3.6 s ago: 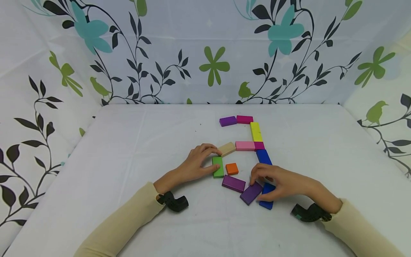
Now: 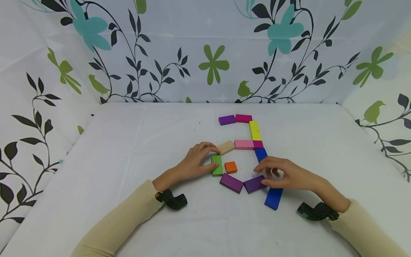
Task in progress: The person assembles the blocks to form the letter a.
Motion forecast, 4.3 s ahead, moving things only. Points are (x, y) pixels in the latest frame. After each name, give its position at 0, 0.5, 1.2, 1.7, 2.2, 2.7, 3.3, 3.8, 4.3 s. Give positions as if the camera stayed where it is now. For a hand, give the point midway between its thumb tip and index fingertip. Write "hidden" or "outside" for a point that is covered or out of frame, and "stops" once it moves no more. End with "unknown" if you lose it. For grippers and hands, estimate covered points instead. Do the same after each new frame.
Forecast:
small orange square block: (231, 167) (231, 167) (231, 167) (230, 169) (232, 169) (237, 168) (243, 168) (248, 167) (254, 167)
right hand: (256, 177) (245, 172) (234, 169) (231, 170) (232, 170) (238, 169) (244, 169) (248, 169) (254, 169)

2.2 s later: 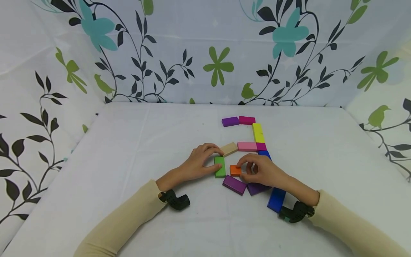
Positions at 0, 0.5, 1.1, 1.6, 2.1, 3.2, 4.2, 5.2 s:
small orange square block: (236, 171) (240, 169) (246, 169) (251, 169) (257, 169) (267, 172) (272, 176) (272, 175)
right hand: (235, 172) (241, 171) (247, 171) (252, 171) (258, 171) (268, 174) (272, 178) (276, 177)

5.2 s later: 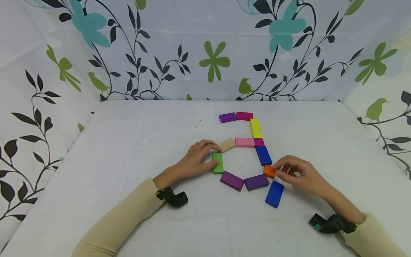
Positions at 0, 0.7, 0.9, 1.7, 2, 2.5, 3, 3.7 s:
blue rectangular block: (275, 194) (275, 194) (275, 195) (278, 197) (280, 196) (284, 193) (289, 187) (290, 179)
right hand: (273, 173) (273, 187) (274, 190) (276, 196) (277, 196) (281, 193) (286, 187) (288, 180)

